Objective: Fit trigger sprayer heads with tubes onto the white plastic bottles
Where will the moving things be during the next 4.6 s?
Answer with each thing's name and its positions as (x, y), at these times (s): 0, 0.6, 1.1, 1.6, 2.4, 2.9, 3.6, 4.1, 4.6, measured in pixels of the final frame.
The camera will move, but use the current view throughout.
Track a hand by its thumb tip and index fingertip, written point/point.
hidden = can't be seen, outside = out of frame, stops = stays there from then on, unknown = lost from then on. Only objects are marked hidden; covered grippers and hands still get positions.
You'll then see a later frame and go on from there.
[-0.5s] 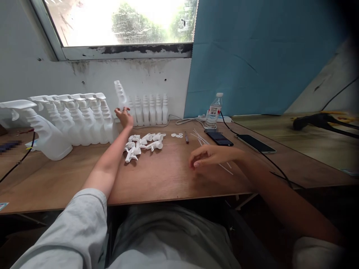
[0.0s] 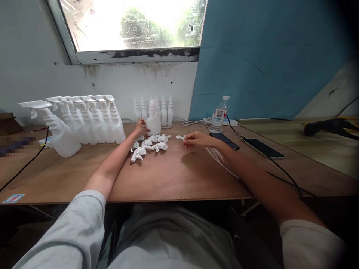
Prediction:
white trigger sprayer head: (160, 147) (160, 147) (166, 152) (171, 152) (169, 156) (171, 153) (172, 148) (167, 147) (170, 147)
left hand: (150, 131)/(146, 123) (160, 130)/(159, 124) (166, 154)/(175, 152) (171, 154)/(173, 149) (171, 153)/(171, 149) (174, 159)/(174, 151) (171, 154)/(174, 151) (167, 153)/(169, 151) (169, 150)/(172, 148)
right hand: (183, 143)/(186, 147) (184, 144)/(182, 139) (185, 145)/(181, 143) (178, 149)/(180, 148) (175, 154)/(174, 153) (176, 155)/(173, 152) (177, 154)/(170, 148) (174, 153)/(166, 147) (177, 154)/(169, 147)

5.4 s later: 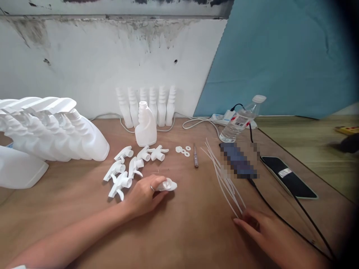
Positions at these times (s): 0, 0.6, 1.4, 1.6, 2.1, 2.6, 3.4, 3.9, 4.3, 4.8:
white plastic bottle: (146, 127) (146, 127) (146, 127) (146, 127) (146, 127) (146, 127) (143, 124) (153, 129) (153, 130) (151, 132)
white trigger sprayer head: (167, 185) (170, 179) (168, 181) (168, 180) (167, 181) (184, 169) (240, 151) (184, 123) (159, 109) (148, 100)
thin plastic dip tube: (230, 191) (225, 162) (217, 194) (194, 163) (188, 150) (156, 130) (194, 124) hidden hidden hidden
left hand: (164, 191)/(167, 181) (170, 185)/(170, 175) (168, 186)/(171, 176) (169, 186)/(171, 178) (170, 186)/(171, 176) (142, 131)/(133, 118) (135, 130)/(137, 119) (146, 136)/(148, 123) (149, 139)/(147, 127) (150, 140)/(148, 127)
right hand: (236, 216)/(245, 227) (186, 172)/(186, 174) (175, 178)/(172, 181) (172, 175)/(170, 179) (170, 176)/(167, 177) (178, 171)/(183, 161) (227, 152)/(230, 140) (182, 102)/(179, 119) (160, 118)/(161, 105) (149, 106)/(152, 102)

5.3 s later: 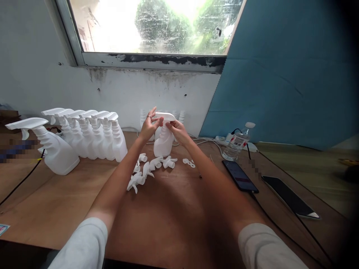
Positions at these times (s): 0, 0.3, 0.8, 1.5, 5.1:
white plastic bottle: (163, 141) (164, 144) (169, 141) (175, 167) (72, 158)
white trigger sprayer head: (165, 118) (169, 118) (171, 116) (180, 137) (46, 126)
left hand: (163, 119)/(159, 111) (169, 116)/(168, 114) (169, 115)/(169, 112) (178, 136)/(178, 133) (165, 184)/(165, 176)
right hand: (166, 123)/(165, 120) (166, 125)/(166, 121) (166, 124)/(169, 124) (172, 144)/(174, 144) unknown

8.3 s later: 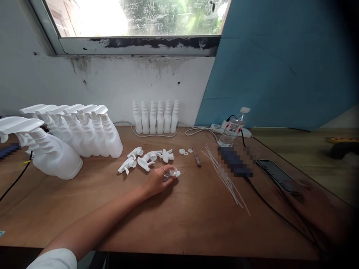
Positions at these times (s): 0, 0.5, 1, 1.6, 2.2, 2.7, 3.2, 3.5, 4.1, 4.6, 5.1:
black smartphone with light edge: (278, 176) (275, 172) (273, 169) (282, 176) (282, 176) (263, 164) (254, 158) (251, 158) stops
thin plastic dip tube: hidden hidden hidden hidden hidden hidden hidden hidden (227, 178) (226, 177) (265, 151)

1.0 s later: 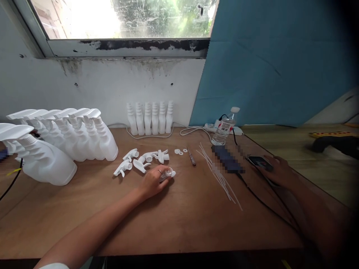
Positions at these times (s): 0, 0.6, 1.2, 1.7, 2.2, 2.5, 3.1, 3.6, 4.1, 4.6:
black smartphone with light edge: (262, 165) (267, 172) (267, 172) (252, 161) (244, 155) (242, 155) (239, 157) stops
thin plastic dip tube: hidden hidden hidden hidden hidden hidden (220, 175) (219, 175) (254, 148) (219, 136)
right hand: (257, 164)/(262, 157) (181, 176)/(173, 174) (179, 179)/(168, 173) unknown

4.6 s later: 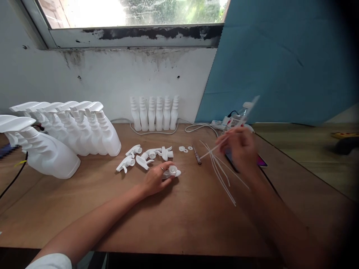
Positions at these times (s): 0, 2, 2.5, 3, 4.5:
white trigger sprayer head: (173, 173) (174, 174) (174, 173) (174, 173) (195, 173)
black smartphone with light edge: (258, 160) (258, 160) hidden hidden (266, 155)
thin plastic dip tube: (231, 132) (183, 144) (172, 147) (172, 146) (193, 137)
left hand: (173, 177)/(174, 166) (174, 177)/(177, 166) (174, 177)/(176, 166) (174, 177)/(176, 166) (140, 109)/(131, 103)
right hand: (231, 132)/(228, 135) (179, 163)/(180, 165) unknown

